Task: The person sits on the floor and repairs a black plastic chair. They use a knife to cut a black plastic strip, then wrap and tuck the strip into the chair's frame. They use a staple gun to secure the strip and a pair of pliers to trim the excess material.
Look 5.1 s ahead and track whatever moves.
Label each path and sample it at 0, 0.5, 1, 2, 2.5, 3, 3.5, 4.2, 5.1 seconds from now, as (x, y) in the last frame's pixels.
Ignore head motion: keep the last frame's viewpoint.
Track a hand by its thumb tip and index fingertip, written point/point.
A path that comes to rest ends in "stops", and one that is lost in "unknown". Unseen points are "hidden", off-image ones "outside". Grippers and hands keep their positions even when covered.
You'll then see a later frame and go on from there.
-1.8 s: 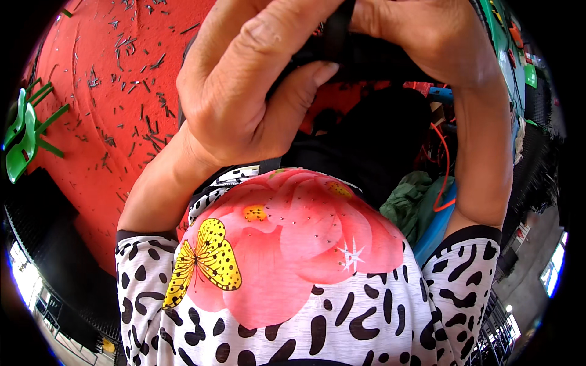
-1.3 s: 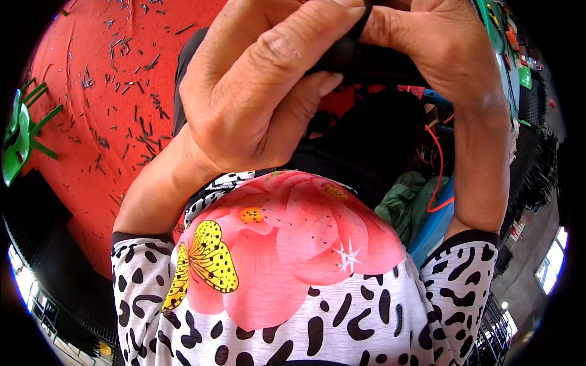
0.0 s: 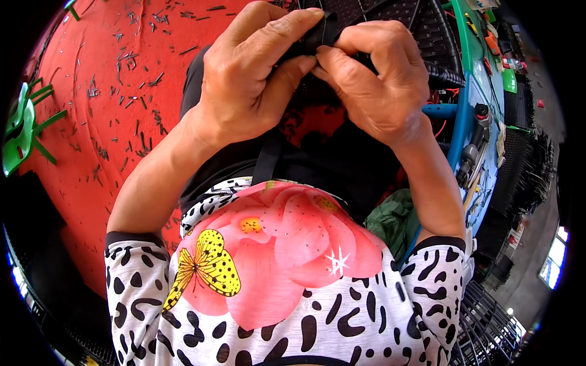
black woven plastic chair: (412, 23) (378, 49) (377, 52) (379, 59) (384, 55) (383, 52) (383, 43) (380, 37) (385, 43)
black plastic strip: (324, 37) (328, 93) (324, 81) (320, 84) (327, 79) (364, 73) (364, 65) (356, 74) (347, 81)
left hand: (306, 55)/(320, 9) (305, 59)/(327, 27) (304, 56)/(327, 28) (316, 57)/(324, 40) (308, 53)/(322, 39) (312, 57)/(331, 38) (308, 62)/(328, 37) (302, 66)/(322, 39) (300, 67)/(322, 38)
right hand: (322, 66)/(323, 48) (322, 133)/(330, 127) (304, 92)/(310, 114) (296, 109)/(312, 119) (325, 113)/(326, 93) (357, 105)/(353, 84) (341, 84)/(361, 68) (321, 84)/(352, 83) (318, 86)/(350, 96)

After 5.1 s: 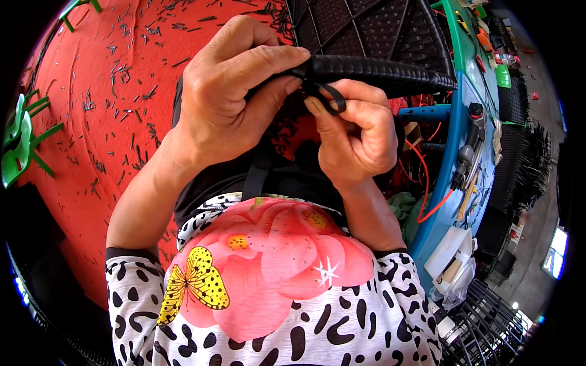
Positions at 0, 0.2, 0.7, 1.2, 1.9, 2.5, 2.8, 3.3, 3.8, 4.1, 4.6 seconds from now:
black woven plastic chair: (371, 50) (374, 52) (372, 52) (366, 39) (357, 40) (352, 39) (353, 41) (347, 39) (348, 40) (353, 40) (349, 44)
black plastic strip: (333, 93) (341, 87) (327, 95) (332, 82) (334, 92) (343, 79) (338, 82) (337, 89) (333, 86) (328, 84) (325, 94)
left hand: (284, 80)/(305, 49) (283, 84)/(305, 50) (281, 84)/(305, 49) (280, 89)/(310, 52) (284, 88)/(311, 53) (278, 94)/(304, 13) (279, 98)/(302, 9) (273, 101)/(304, 11) (275, 99)/(305, 12) (275, 97)/(303, 18) (282, 103)/(312, 25)
right hand: (304, 100)/(337, 108) (307, 92)/(339, 101) (314, 94)/(338, 105) (330, 92)/(346, 91) (324, 91)/(346, 100) (320, 84)/(352, 90) (317, 84)/(350, 93) (324, 86)/(351, 98) (316, 82)/(345, 95) (318, 84)/(338, 95) (324, 96)/(327, 95)

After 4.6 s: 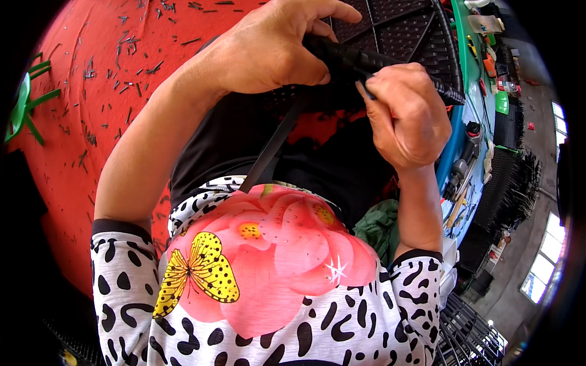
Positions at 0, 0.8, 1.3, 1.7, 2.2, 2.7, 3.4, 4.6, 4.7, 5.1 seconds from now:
black woven plastic chair: (389, 46) (390, 42) (383, 69) (383, 72) (384, 75) (385, 76) (388, 72) (387, 82) (386, 85) (379, 76)
black plastic strip: (364, 84) (362, 76) (359, 86) (363, 89) (360, 99) (361, 102) (335, 70) (326, 42) (325, 41) (339, 31)
left hand: (320, 84)/(356, 22) (319, 82)/(349, 20) (329, 86)/outside (338, 101)/outside (343, 109)/outside (341, 111)/outside (324, 81)/(331, 44) (337, 67)/(322, 57) (332, 66)/(319, 54) outside
right hand: (361, 86)/(370, 84) (357, 76)/(363, 59) (348, 43)/(335, 43) (342, 51)/(324, 61) (329, 58)/(291, 46) (324, 64)/(295, 54) (325, 34)/(313, 29) (320, 36)/(322, 29) (319, 32)/(319, 25) (334, 11)/(335, 5)

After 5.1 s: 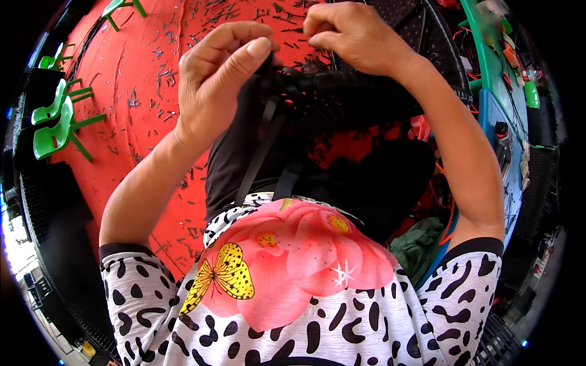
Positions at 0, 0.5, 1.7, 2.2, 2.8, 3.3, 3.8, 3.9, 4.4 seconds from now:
black woven plastic chair: (371, 91) (371, 91) (371, 91) (380, 46) (364, 46) (338, 42) (360, 81) (359, 83) (371, 89)
black plastic strip: (325, 57) (331, 65) (368, 79) (369, 81) (344, 67) (310, 7) (318, 56) (313, 59) (304, 68)
left hand: (266, 45)/(275, 35) (304, 257)/(315, 242) (301, 165)/(320, 153) (303, 96)/(310, 72) (310, 77)/(302, 72) (309, 82)/(293, 84) (304, 94)/(304, 78) (303, 96)/(304, 79) (297, 101)/(312, 72)
right hand: (315, 40)/(317, 32) (320, 85)/(324, 77) (337, 88)/(341, 87) (342, 85)/(343, 83) (324, 84)/(343, 108) (298, 20)/(329, 49) (294, 20)/(320, 33) (290, 27)/(316, 39) (282, 52)/(303, 53)

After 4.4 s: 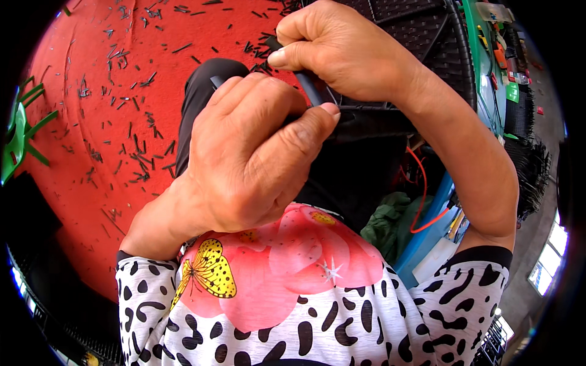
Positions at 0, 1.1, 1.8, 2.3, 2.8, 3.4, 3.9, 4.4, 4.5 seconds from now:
black woven plastic chair: (385, 114) (372, 122) (377, 127) (400, 55) (405, 52) (404, 64) (397, 58) (399, 51) (395, 56)
black plastic strip: (309, 87) (311, 90) (323, 95) (310, 121) (321, 126) (316, 133) (322, 141) (317, 142) (316, 147)
left hand: (298, 136)/(329, 106) (296, 138)/(328, 106) (296, 136)/(329, 105) (295, 135)/(319, 100) (294, 129)/(311, 87) (293, 124)/(296, 67) (293, 122)/(295, 63) (288, 124)/(297, 66) (291, 129)/(298, 69)
right hand: (275, 54)/(304, 57) (313, 86)/(298, 83) (308, 98)/(286, 93) (319, 136)/(327, 120) (328, 145)/(345, 143) (324, 143)/(320, 104) (330, 137)/(324, 109) (342, 124)/(335, 105) (344, 127)/(335, 107)

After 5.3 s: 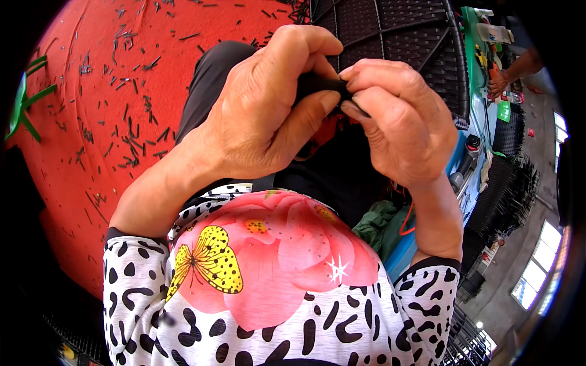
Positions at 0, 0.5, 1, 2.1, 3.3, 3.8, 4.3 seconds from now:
black woven plastic chair: (398, 46) (381, 20) (387, 102) (420, 81) (419, 80) (409, 66) (407, 65)
black plastic strip: (355, 108) (347, 67) (332, 78) hidden hidden hidden hidden
gray pneumatic staple gun: (471, 156) (471, 156) (471, 156) (471, 156) (498, 180) (472, 201) (477, 206)
left hand: (318, 91)/(331, 42) (332, 113)/(338, 58) (322, 105)/(345, 81) (318, 92)/(330, 70) (364, 109)/(376, 86) (368, 115)/(380, 88) (374, 120)/(384, 95)
right hand: (345, 104)/(356, 93) (347, 81)/(350, 76) (322, 75)/(328, 81) (472, 121)/(484, 125) (494, 245)/(502, 177) (436, 292)/(446, 228) (437, 296)/(446, 217)

